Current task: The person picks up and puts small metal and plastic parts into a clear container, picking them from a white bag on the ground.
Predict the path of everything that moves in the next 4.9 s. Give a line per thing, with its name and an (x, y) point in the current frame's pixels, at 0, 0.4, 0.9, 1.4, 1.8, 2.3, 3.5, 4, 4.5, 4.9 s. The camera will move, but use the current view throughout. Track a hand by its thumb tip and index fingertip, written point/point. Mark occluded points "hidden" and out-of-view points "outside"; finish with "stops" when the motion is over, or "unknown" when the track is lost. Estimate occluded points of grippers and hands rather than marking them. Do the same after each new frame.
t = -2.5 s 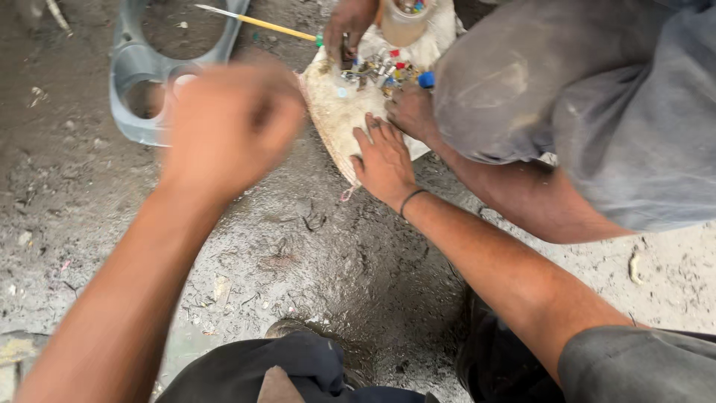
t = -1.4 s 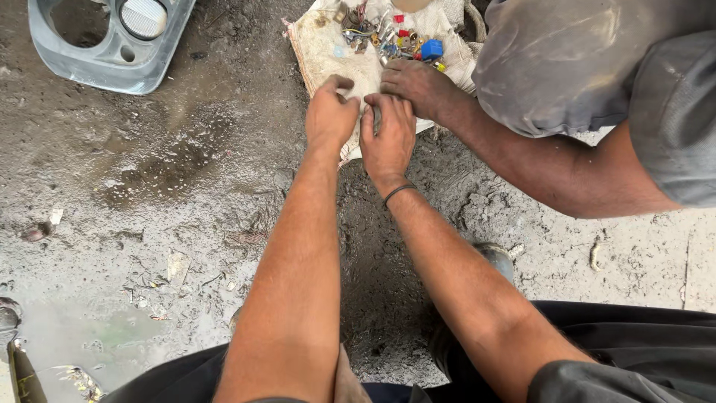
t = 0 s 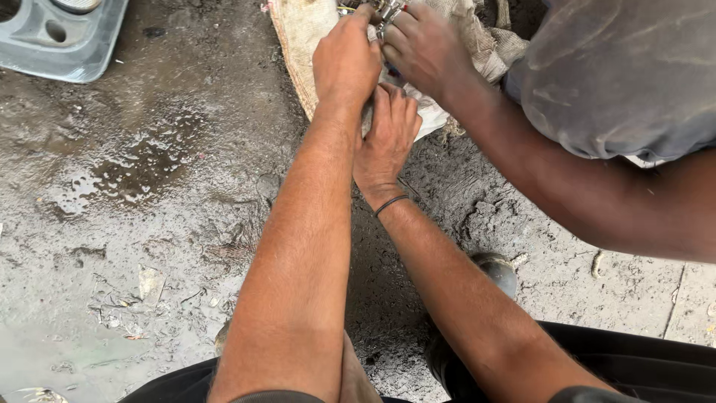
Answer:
small light bulb: hidden hidden hidden (353, 43) (359, 42) outside hidden hidden (363, 52) (408, 60)
left hand: (370, 42)/(372, 18) (373, 43)/(381, 20) (373, 41)/(368, 26) (358, 48)/(346, 37) (352, 48)/(353, 43) outside unknown
right hand: (345, 108)/(373, 83) (353, 105)/(369, 88) (354, 102)/(369, 92) (366, 85)/(372, 80) (372, 65)/(378, 48) (383, 7)/outside outside (699, 11)/outside (368, 54)/(349, 50) (416, 69)/(417, 58)

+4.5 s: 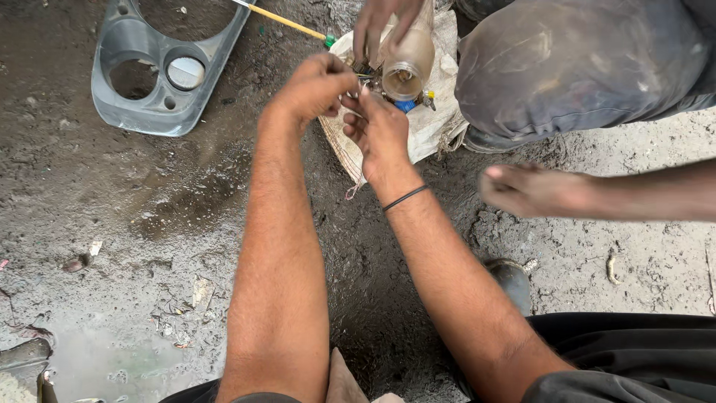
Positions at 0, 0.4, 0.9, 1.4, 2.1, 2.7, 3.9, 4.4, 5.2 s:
clear plastic container: (408, 60) (408, 60) (408, 60) (349, 49) (356, 45) (316, 42) (294, 73) (288, 72) (327, 61)
small light bulb: (362, 87) (400, 100) (410, 94) (411, 55) hidden hidden hidden hidden hidden
left hand: (357, 82)/(354, 73) (382, 88)/(371, 79) (375, 73)/(363, 68) (364, 62)/(360, 55) (378, 43)/(368, 33) (376, 114)/(346, 50) (359, 124)/(323, 102) (353, 129)/(319, 103) (366, 136)/(330, 96)
right hand: (365, 87)/(354, 88) (407, 105)/(407, 99) (418, 95)/(414, 96) (412, 62)/(416, 52) (405, 56)/(418, 38) (387, 54)/(388, 39) (345, 161)/(351, 151) (350, 160)/(363, 162) (387, 118)/(405, 79)

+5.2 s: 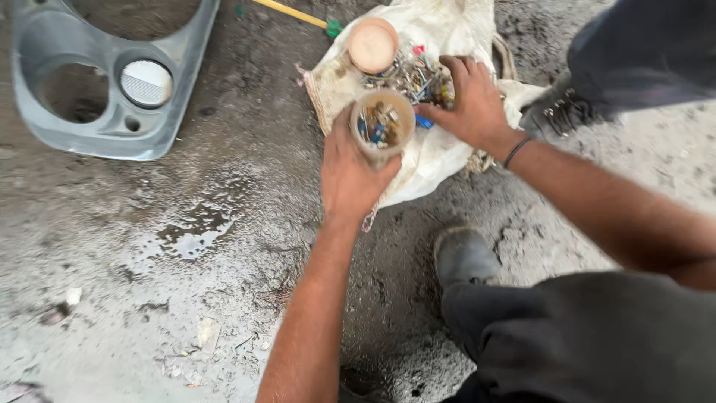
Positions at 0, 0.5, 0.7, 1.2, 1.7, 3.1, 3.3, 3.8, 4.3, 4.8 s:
bunch of small parts with blue relay: (424, 120) (424, 120) (424, 120) (426, 107) (431, 107) (470, 71) (454, 79) (410, 120) (411, 101) (391, 136)
left hand: (397, 156)/(348, 103) (405, 157)/(350, 114) (404, 154)/(350, 114) (398, 152)/(341, 110) (405, 155)/(342, 120) (409, 162)/(359, 119) stops
right hand: (416, 115)/(441, 58) (412, 122)/(431, 58) (414, 117)/(425, 59) (427, 126)/(432, 65) (435, 120)/(435, 79) (457, 91)/(459, 85) (437, 109)/(437, 100) (402, 148)/(400, 115) (401, 133)/(402, 114) (411, 124)/(397, 124)

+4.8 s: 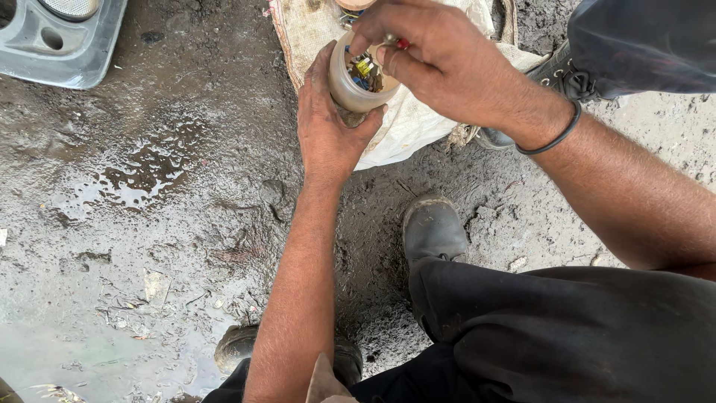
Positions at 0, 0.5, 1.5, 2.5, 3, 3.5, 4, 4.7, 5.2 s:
clear plastic container: (360, 74) (367, 63) (367, 59) (365, 58) (366, 57) (367, 64) (366, 57) stops
handful of metal nuts and fuses: hidden hidden (419, 37) (438, 28) (454, 33) (413, 46) (366, 59) stops
right hand: (380, 53)/(362, 49) (445, 21)/(458, 4) (404, 68)/(427, 4) (421, 47)/(423, 21) outside/(442, 12) (388, 12)/(377, 15) (430, 18)/(428, 27) (424, 40)/(434, 20) (414, 49)/(431, 20)

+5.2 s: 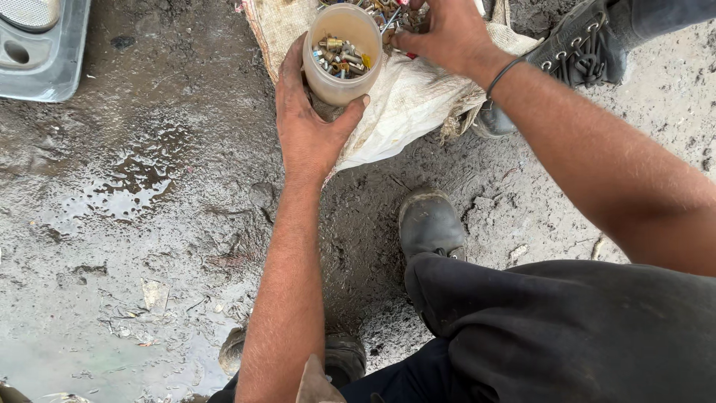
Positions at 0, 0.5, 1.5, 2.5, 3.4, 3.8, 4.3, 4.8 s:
handful of small metal parts: hidden (407, 16) (417, 20) (397, 34) (340, 69) stops
handful of bolts and red fuse: hidden hidden hidden hidden hidden (394, 18) (386, 29) (396, 39)
right hand: (396, 43)/(412, 11) (395, 37)/(406, 5) (413, 36)/(417, 18) (388, 21)/(392, 11) unknown

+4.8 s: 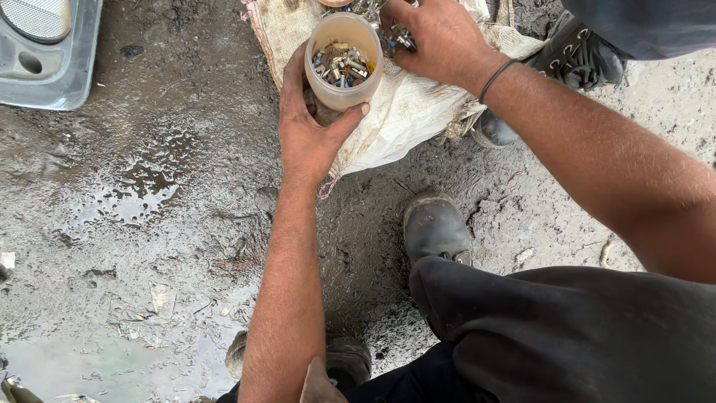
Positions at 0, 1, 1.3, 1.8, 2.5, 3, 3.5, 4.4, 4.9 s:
clear plastic container: (343, 62) (349, 70) (350, 71) (343, 78) (334, 73) (336, 63) stops
round pink lid: (335, 2) (335, 2) (335, 2) (335, 2) (335, 2) (335, 2) (335, 2) outside outside
handful of bolts and red fuse: (399, 37) (437, 22) (438, 23) (360, 52) (341, 61) stops
left hand: (368, 109)/(302, 47) (373, 114)/(306, 56) (373, 116)/(309, 56) (371, 114)/(309, 50) (364, 111)/(291, 57) (366, 106)/(298, 45) (364, 113)/(295, 47) (369, 110)/(304, 40) (365, 108)/(302, 40)
right hand: (398, 52)/(391, 23) (415, 28)/(421, 16) (414, 8)/(420, 1) (339, 84)/(336, 58) (414, 27)/(418, 9) (408, 41)/(407, 11) (392, 57)/(384, 13) (366, 0)/outside outside

